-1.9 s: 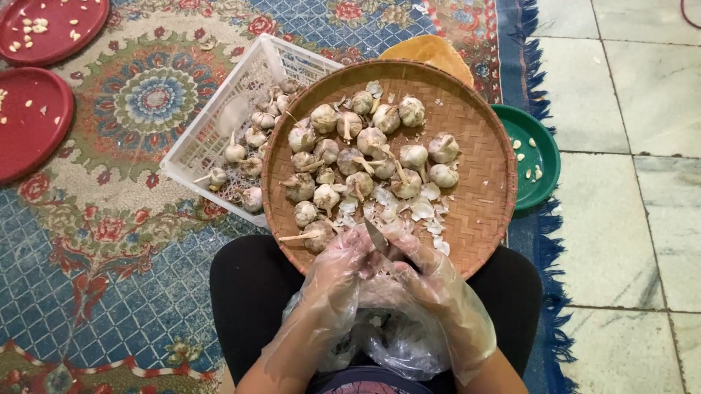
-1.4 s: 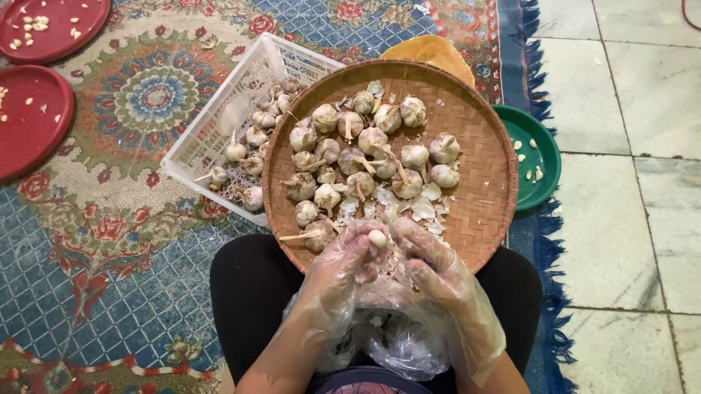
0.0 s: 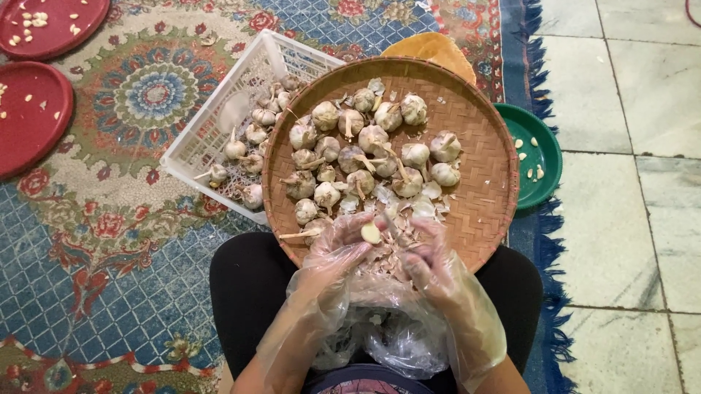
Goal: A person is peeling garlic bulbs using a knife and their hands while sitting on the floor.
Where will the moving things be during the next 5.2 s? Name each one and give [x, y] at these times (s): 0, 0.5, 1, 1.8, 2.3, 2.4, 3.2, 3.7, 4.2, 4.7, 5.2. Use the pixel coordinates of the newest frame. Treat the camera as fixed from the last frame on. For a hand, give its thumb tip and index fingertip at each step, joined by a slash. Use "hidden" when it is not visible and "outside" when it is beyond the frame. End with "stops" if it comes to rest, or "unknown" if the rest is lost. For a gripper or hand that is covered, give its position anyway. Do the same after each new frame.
small paring knife: [394, 232] [373, 242] [391, 240] [375, 233] [391, 229] [382, 238] [393, 238] [379, 240] [385, 240] [381, 241] [380, 247]
left hand: [355, 266]/[360, 218] [372, 254]/[366, 236] [374, 252]/[363, 234] [372, 249]/[365, 232] [369, 249]/[364, 222] [370, 248]/[364, 219] [371, 254]/[366, 220] [371, 251]/[363, 228] [374, 260]/[370, 225] [374, 257]/[370, 231] [372, 253]/[366, 230]
right hand: [406, 256]/[409, 219] [386, 270]/[372, 242] [397, 259]/[388, 229] [383, 267]/[374, 263] [400, 259]/[393, 228] [397, 265]/[390, 227] [402, 262]/[393, 232] [387, 269]/[372, 238] [400, 273]/[396, 238] [392, 269]/[375, 243] [393, 274]/[392, 233]

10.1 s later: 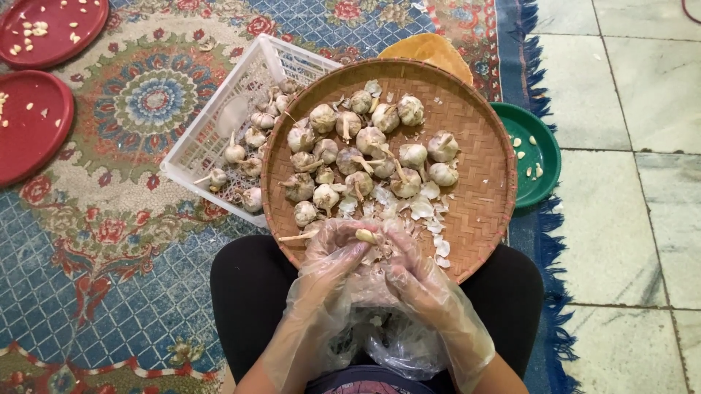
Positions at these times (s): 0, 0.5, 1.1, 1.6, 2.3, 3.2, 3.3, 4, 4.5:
small paring knife: [388, 243] [387, 247] [377, 250] [372, 250] [369, 241] [395, 220] [392, 233] [370, 255] [367, 250]
left hand: [367, 244]/[362, 230] [370, 251]/[359, 235] [367, 255]/[366, 235] [365, 255]/[365, 240] [368, 253]/[364, 236] [363, 247]/[349, 236] [358, 239]/[348, 233] [362, 237]/[358, 216] [356, 248]/[356, 227]
right hand: [393, 274]/[384, 232] [394, 270]/[380, 243] [386, 277]/[375, 238] [382, 278]/[373, 234] [379, 267]/[371, 277] [402, 253]/[404, 217] [403, 259]/[391, 229] [380, 282]/[373, 237] [380, 281]/[376, 242]

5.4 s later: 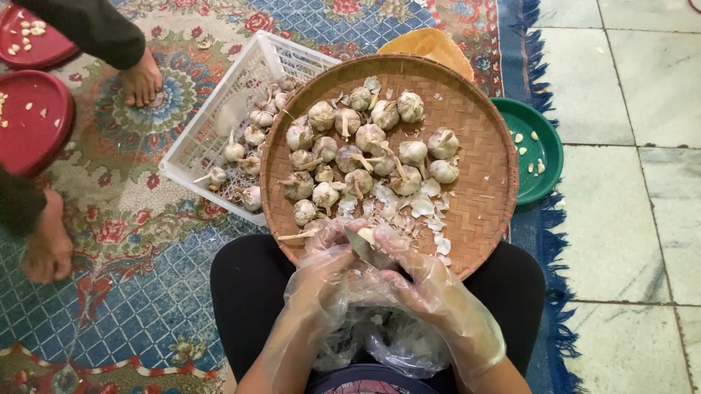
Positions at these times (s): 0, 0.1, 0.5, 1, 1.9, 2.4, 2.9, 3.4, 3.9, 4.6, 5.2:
small paring knife: [366, 251] [365, 248] [366, 240] [365, 249] [372, 235] [369, 251] [370, 239] [382, 249] [372, 239] [370, 250] [373, 239]
left hand: [359, 245]/[361, 227] [356, 246]/[367, 233] [355, 252]/[372, 248] [352, 251]/[363, 225] [357, 241]/[355, 228] [358, 252]/[360, 230] [358, 240]/[354, 228] [371, 230]/[364, 229] [338, 266]/[362, 241] [362, 238]/[357, 228] [365, 229]/[362, 232]
right hand: [383, 278]/[374, 242] [386, 278]/[377, 243] [383, 271]/[378, 243] [386, 277]/[378, 237] [389, 265]/[385, 242] [390, 277]/[380, 243] [385, 269]/[375, 241] [396, 276]/[388, 224] [388, 267]/[378, 243] [388, 271]/[372, 227] [397, 266]/[378, 237]

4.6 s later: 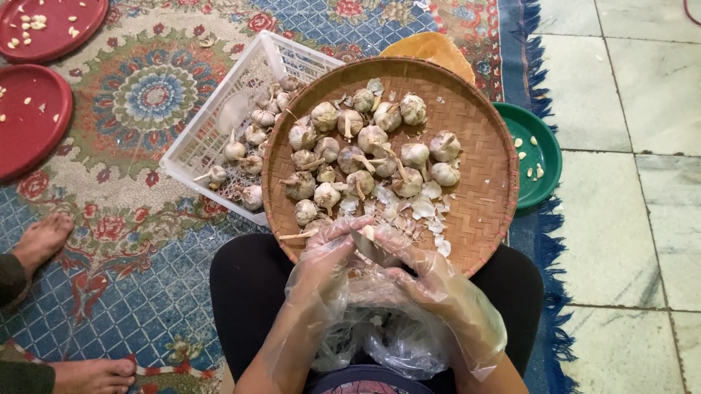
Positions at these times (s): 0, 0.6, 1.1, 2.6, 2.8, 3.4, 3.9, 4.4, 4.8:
small paring knife: [370, 250] [374, 239] [389, 235] [395, 221] [378, 247] [366, 244] [380, 237] [368, 244] [375, 236]
left hand: [362, 238]/[357, 228] [366, 229]/[362, 232] [369, 232]/[371, 222] [368, 252]/[377, 223] [368, 246]/[369, 227] [360, 253]/[355, 226] [366, 249]/[361, 228] [361, 246]/[361, 230] [364, 249]/[364, 233]
right hand: [389, 271]/[373, 227] [397, 266]/[378, 237] [404, 262]/[392, 217] [406, 251]/[399, 222] [393, 273]/[380, 231] [384, 273]/[374, 241] [395, 269]/[384, 233] [388, 274]/[376, 242] [396, 268]/[385, 241]

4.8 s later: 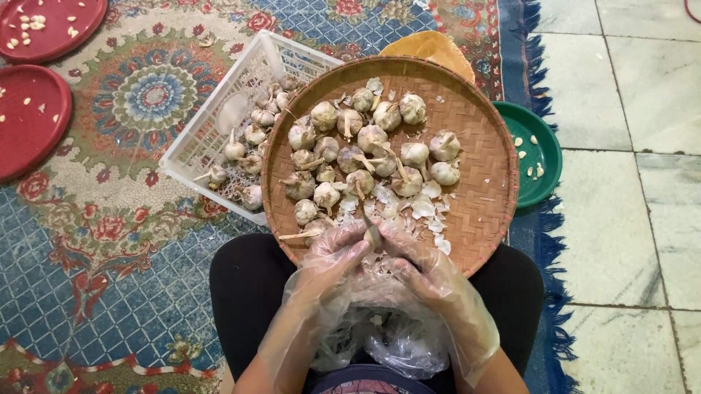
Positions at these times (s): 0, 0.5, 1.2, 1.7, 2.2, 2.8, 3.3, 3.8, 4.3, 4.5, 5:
small paring knife: [375, 235] [395, 221] [372, 243] [374, 244] [374, 233] [367, 236] [386, 232] [372, 239] [382, 229] [378, 239] [374, 239]
right hand: [396, 268]/[385, 241] [408, 254]/[400, 220] [387, 270]/[380, 238] [388, 273]/[379, 231] [391, 268]/[382, 231] [379, 266]/[369, 239] [396, 264]/[383, 230] [386, 271]/[372, 236] [398, 264]/[389, 235] [391, 272]/[380, 233] [388, 269]/[376, 236]

